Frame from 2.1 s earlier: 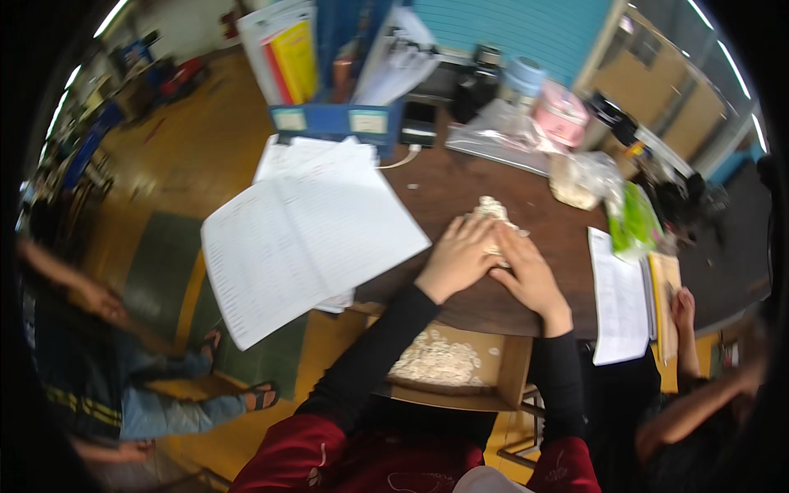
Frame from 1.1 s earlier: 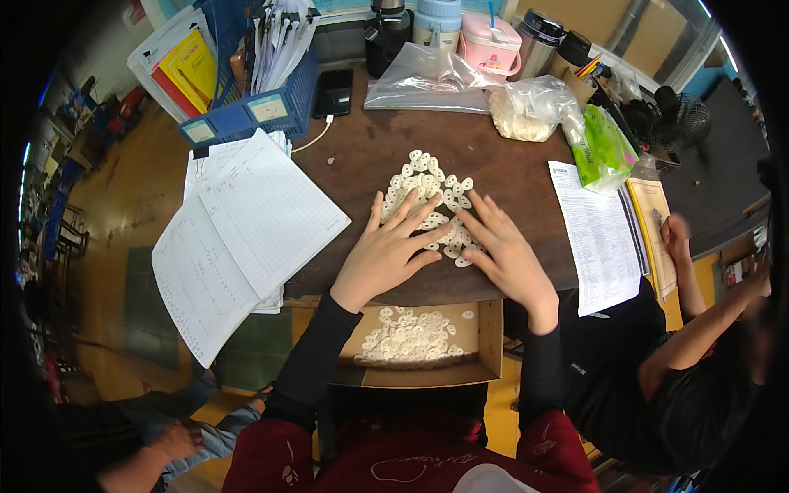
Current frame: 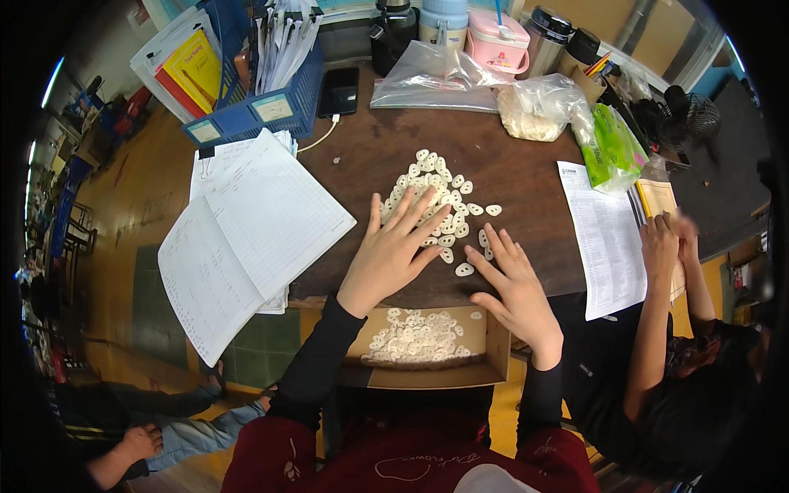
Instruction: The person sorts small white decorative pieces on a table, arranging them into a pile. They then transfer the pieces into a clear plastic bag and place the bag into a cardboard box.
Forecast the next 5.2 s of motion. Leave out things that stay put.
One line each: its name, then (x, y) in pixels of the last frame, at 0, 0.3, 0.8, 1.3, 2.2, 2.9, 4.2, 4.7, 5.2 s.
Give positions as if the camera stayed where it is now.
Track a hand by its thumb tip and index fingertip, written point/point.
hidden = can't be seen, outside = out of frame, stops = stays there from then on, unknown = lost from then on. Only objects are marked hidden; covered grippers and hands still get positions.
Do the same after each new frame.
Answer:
pile of small white buttons: (432, 200) (431, 198) (430, 190) (427, 192) (423, 190) stops
left hand: (442, 248)/(447, 207) (443, 247)/(440, 196) (432, 229)/(435, 189) (443, 244)/(446, 196) (443, 271)/(447, 246) (441, 268)/(452, 242) (417, 288)/(432, 259) (423, 247)/(423, 211) (417, 272)/(430, 238)
right hand: (465, 299)/(465, 249) (444, 260)/(440, 217) (433, 236)/(439, 193) (450, 292)/(455, 239) (471, 294)/(467, 257) (481, 303)/(469, 275) (450, 363)/(433, 323) (432, 331)/(426, 291) (437, 293)/(431, 252)

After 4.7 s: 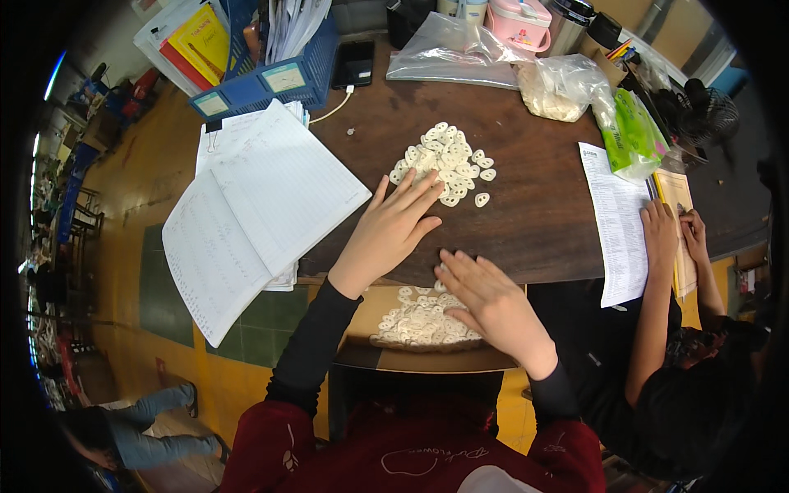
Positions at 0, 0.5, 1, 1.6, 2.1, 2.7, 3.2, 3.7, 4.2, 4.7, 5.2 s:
left hand: (439, 224)/(440, 186) (432, 249)/(447, 215) (434, 242)/(440, 207) (422, 219)/(432, 198) (440, 224)/(452, 197) (439, 247)/(441, 206) (413, 237)/(415, 199) (430, 254)/(442, 222) (447, 226)/(456, 188) (419, 233)/(430, 195) (460, 229)/(476, 197)
right hand: (446, 312)/(442, 270) (453, 272)/(448, 229) (458, 351)/(445, 320) (426, 289)/(421, 252) (462, 264)/(458, 224) (451, 355)/(439, 323) (430, 265)/(426, 226) (458, 318)/(449, 284) (443, 335)/(431, 301) (440, 246)/(442, 206) (447, 343)/(435, 308)

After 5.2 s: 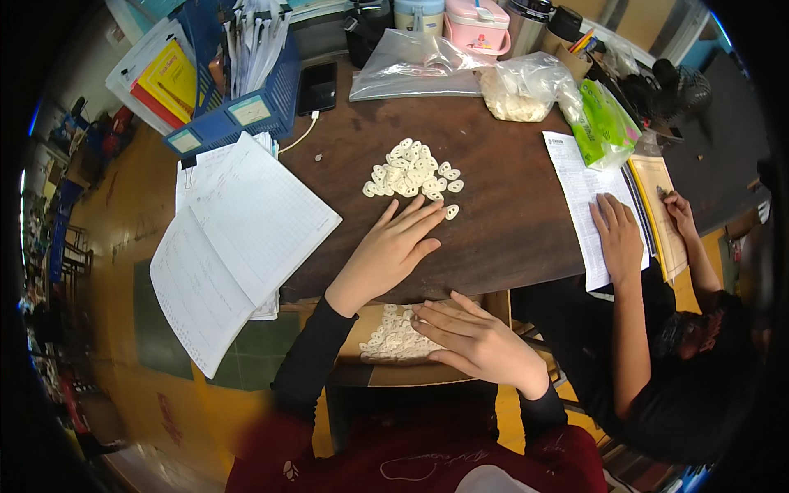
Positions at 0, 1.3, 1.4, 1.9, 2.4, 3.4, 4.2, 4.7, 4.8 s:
left hand: (433, 243)/(447, 209) (421, 232)/(431, 203) (423, 232)/(429, 200) (433, 256)/(437, 217) (417, 254)/(415, 205) (413, 279)/(427, 237) (414, 259)/(424, 217) (415, 243)/(403, 198) (418, 245)/(407, 206)
right hand: (432, 355)/(416, 322) (443, 256)/(438, 222) (442, 266)/(438, 232) (445, 313)/(433, 276) (440, 267)/(433, 236) (443, 345)/(423, 310) (450, 326)/(434, 289) (467, 225)/(476, 180) (460, 238)/(459, 196)

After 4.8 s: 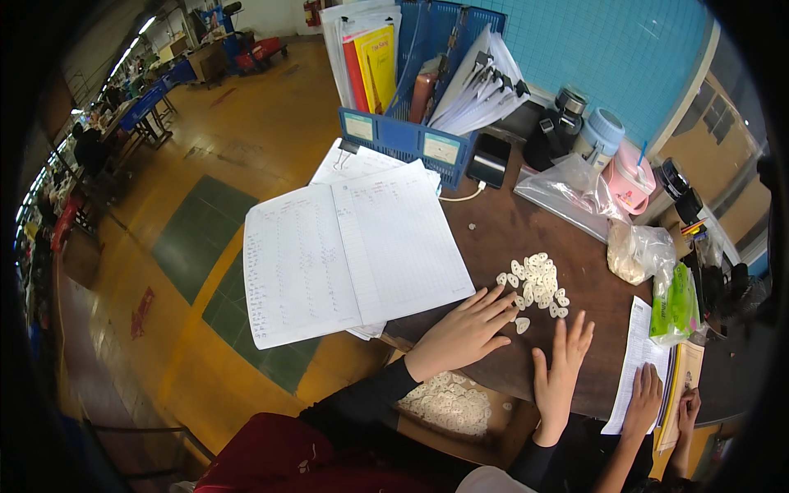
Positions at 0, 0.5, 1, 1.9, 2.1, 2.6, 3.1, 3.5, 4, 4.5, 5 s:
pile of small white buttons: (538, 282) (538, 282) (538, 282) (538, 282) (542, 282) (559, 289) stops
left hand: (509, 341)/(516, 306) (506, 341)/(513, 311) (495, 322)/(507, 305) (492, 308)/(509, 283) (510, 318)/(524, 293) (505, 335)/(524, 299) (508, 331)/(515, 296) (493, 293)/(510, 278) (512, 345)/(521, 313) (507, 346)/(516, 298) (490, 353)/(501, 312)
right hand: (538, 350)/(557, 319) (524, 351)/(535, 321) (523, 356)/(528, 330) (489, 353)/(496, 323) (480, 389)/(486, 362) (518, 360)/(527, 333) (480, 424)/(485, 395) (486, 353)/(497, 320) (490, 420)/(495, 393) (490, 381)/(500, 352) (507, 374)/(516, 339)

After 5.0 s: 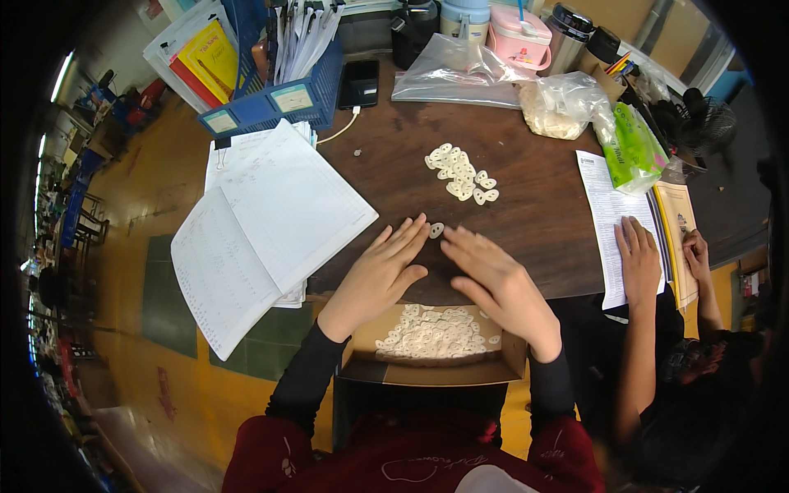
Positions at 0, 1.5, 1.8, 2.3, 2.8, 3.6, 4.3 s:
left hand: (430, 270)/(426, 223) (396, 251)/(389, 189) (459, 233)/(456, 183) (438, 281)/(454, 234) (430, 272)/(434, 233) (437, 246)/(442, 227) (463, 264)/(475, 230)
right hand: (454, 286)/(447, 244) (419, 277)/(414, 237) (441, 358)/(427, 328) (477, 291)/(469, 258) (463, 297)/(461, 260) (457, 256)/(458, 221) (481, 280)/(480, 239)

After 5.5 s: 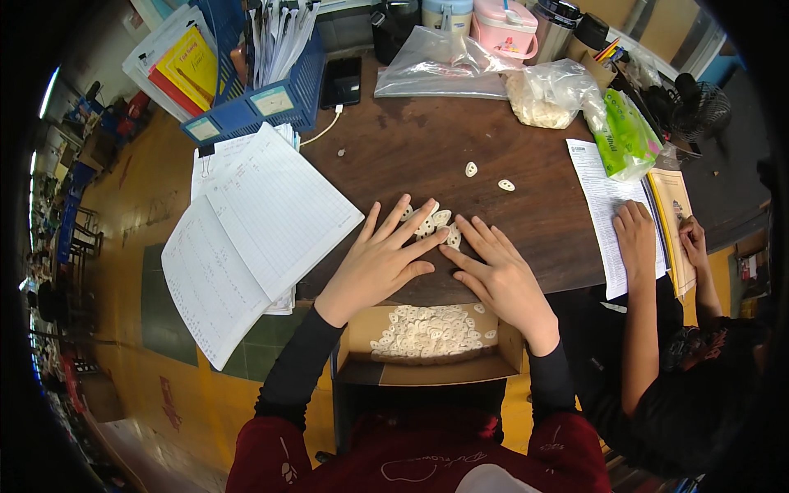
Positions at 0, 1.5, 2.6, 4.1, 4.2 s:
left hand: (428, 269)/(447, 229) (438, 256)/(447, 235) (410, 225)/(422, 206) (392, 213)/(403, 198) (383, 209)/(399, 197)
right hand: (459, 275)/(445, 246) (466, 349)/(445, 321) (457, 266)/(453, 230) (434, 287)/(425, 250) (424, 284)/(416, 247)

